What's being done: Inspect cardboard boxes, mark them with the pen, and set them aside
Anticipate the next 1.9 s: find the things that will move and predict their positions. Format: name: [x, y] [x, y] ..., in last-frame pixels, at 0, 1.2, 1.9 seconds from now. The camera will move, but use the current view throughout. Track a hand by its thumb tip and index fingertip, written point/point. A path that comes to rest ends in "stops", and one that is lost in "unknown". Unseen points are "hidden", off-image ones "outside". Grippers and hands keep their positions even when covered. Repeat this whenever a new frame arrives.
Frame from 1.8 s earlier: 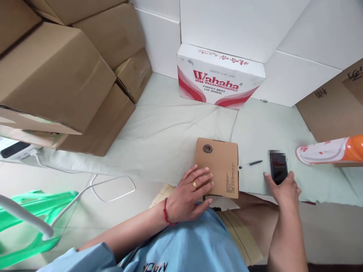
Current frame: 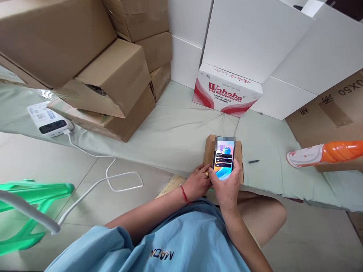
black smartphone: [224, 159] [277, 185] [275, 171]
left hand: [212, 182]/[217, 177] [213, 181]/[223, 174] [207, 163]/[204, 161]
right hand: [211, 167]/[231, 159] [266, 186]/[283, 190] [260, 175]/[260, 173]

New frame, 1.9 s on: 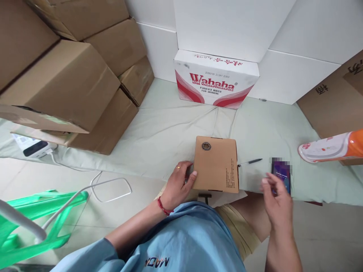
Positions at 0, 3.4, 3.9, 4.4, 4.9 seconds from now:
small square cardboard box: [216, 164] [296, 116] stops
long narrow taped cardboard box: hidden [201, 147] [210, 156] [219, 155] [202, 159]
left hand: [195, 171]/[195, 167] [187, 187]/[145, 134] [177, 157]/[174, 141] [171, 156]/[177, 142] [163, 148]/[164, 153]
right hand: [262, 179]/[265, 174] [267, 164]/[262, 161] [248, 170]/[245, 165] [258, 172]/[253, 168] [235, 197]/[244, 173]

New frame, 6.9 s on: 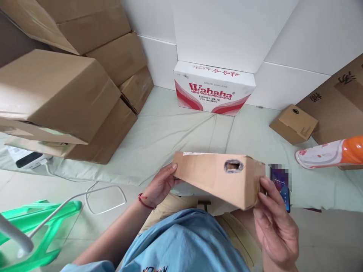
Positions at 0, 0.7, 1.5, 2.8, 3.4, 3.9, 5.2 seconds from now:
black and clear pen: hidden hidden hidden [244, 165] [267, 175] [250, 171] [249, 174]
long narrow taped cardboard box: [220, 178] [223, 169] [221, 183] [192, 166] stops
left hand: [178, 165]/[185, 162] [181, 188]/[182, 168] [175, 185]/[171, 169] [217, 181]/[225, 178] [215, 176]/[223, 172] stops
right hand: [257, 212]/[260, 198] [266, 182]/[264, 170] [263, 213]/[275, 200] [251, 169]/[247, 168] [256, 170]/[256, 169] [231, 166]/[229, 167] [231, 166]/[230, 169]

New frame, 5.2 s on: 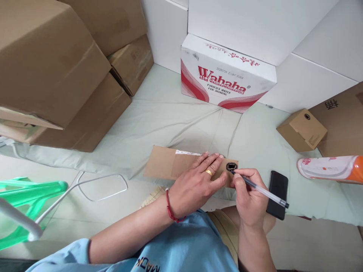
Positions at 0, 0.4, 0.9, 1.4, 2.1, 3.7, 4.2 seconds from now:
black and clear pen: [260, 190] [265, 189] [266, 187] [260, 184] [248, 176] hidden hidden
black smartphone: [277, 195] [277, 195] [277, 195] [277, 195] [277, 195] [261, 207] [258, 201]
long narrow taped cardboard box: [192, 166] [192, 166] [192, 166] [192, 166] [192, 166] [210, 166] [209, 168]
left hand: [219, 180]/[225, 174] [218, 181]/[226, 174] [218, 181]/[226, 174] [217, 180]/[226, 174] [218, 180]/[223, 175] [196, 174]/[202, 154] [196, 175]/[204, 156]
right hand: [236, 173]/[234, 175] [242, 173]/[240, 175] [243, 170]/[243, 171] [238, 167]/[236, 168] [244, 182]/[245, 193] [247, 216]/[271, 205] [239, 204]/[269, 195]

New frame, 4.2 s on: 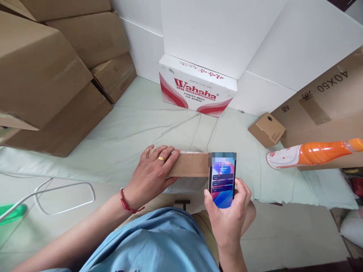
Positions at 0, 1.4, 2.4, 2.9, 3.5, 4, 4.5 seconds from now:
black smartphone: [222, 182] [247, 180] stops
long narrow taped cardboard box: [187, 164] [190, 148] [175, 154] [177, 155] stops
left hand: [174, 171]/[181, 153] [178, 164]/[177, 162] [160, 168]/[163, 165] [160, 169]/[164, 166] [159, 170]/[165, 165] [160, 169]/[165, 164] [164, 168]/[169, 167]
right hand: [209, 188]/[233, 178] [222, 174]/[218, 169] [254, 134]/[257, 132] unknown

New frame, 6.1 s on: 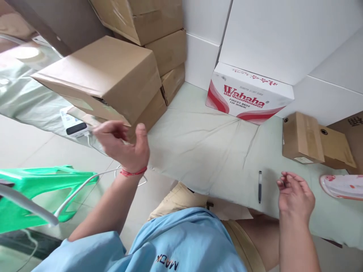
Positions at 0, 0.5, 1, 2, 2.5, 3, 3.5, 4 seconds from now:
wide plain cardboard box: [102, 79] [102, 79] [139, 105] [220, 163] [230, 165] [255, 205] [278, 205] [256, 184]
right hand: [287, 176]/[291, 175] [284, 187]/[288, 186] [278, 188]/[282, 186] [253, 212]/[263, 190] [284, 214]/[271, 194] [294, 210]/[282, 203] [312, 213]/[296, 198] [298, 217]/[291, 198]

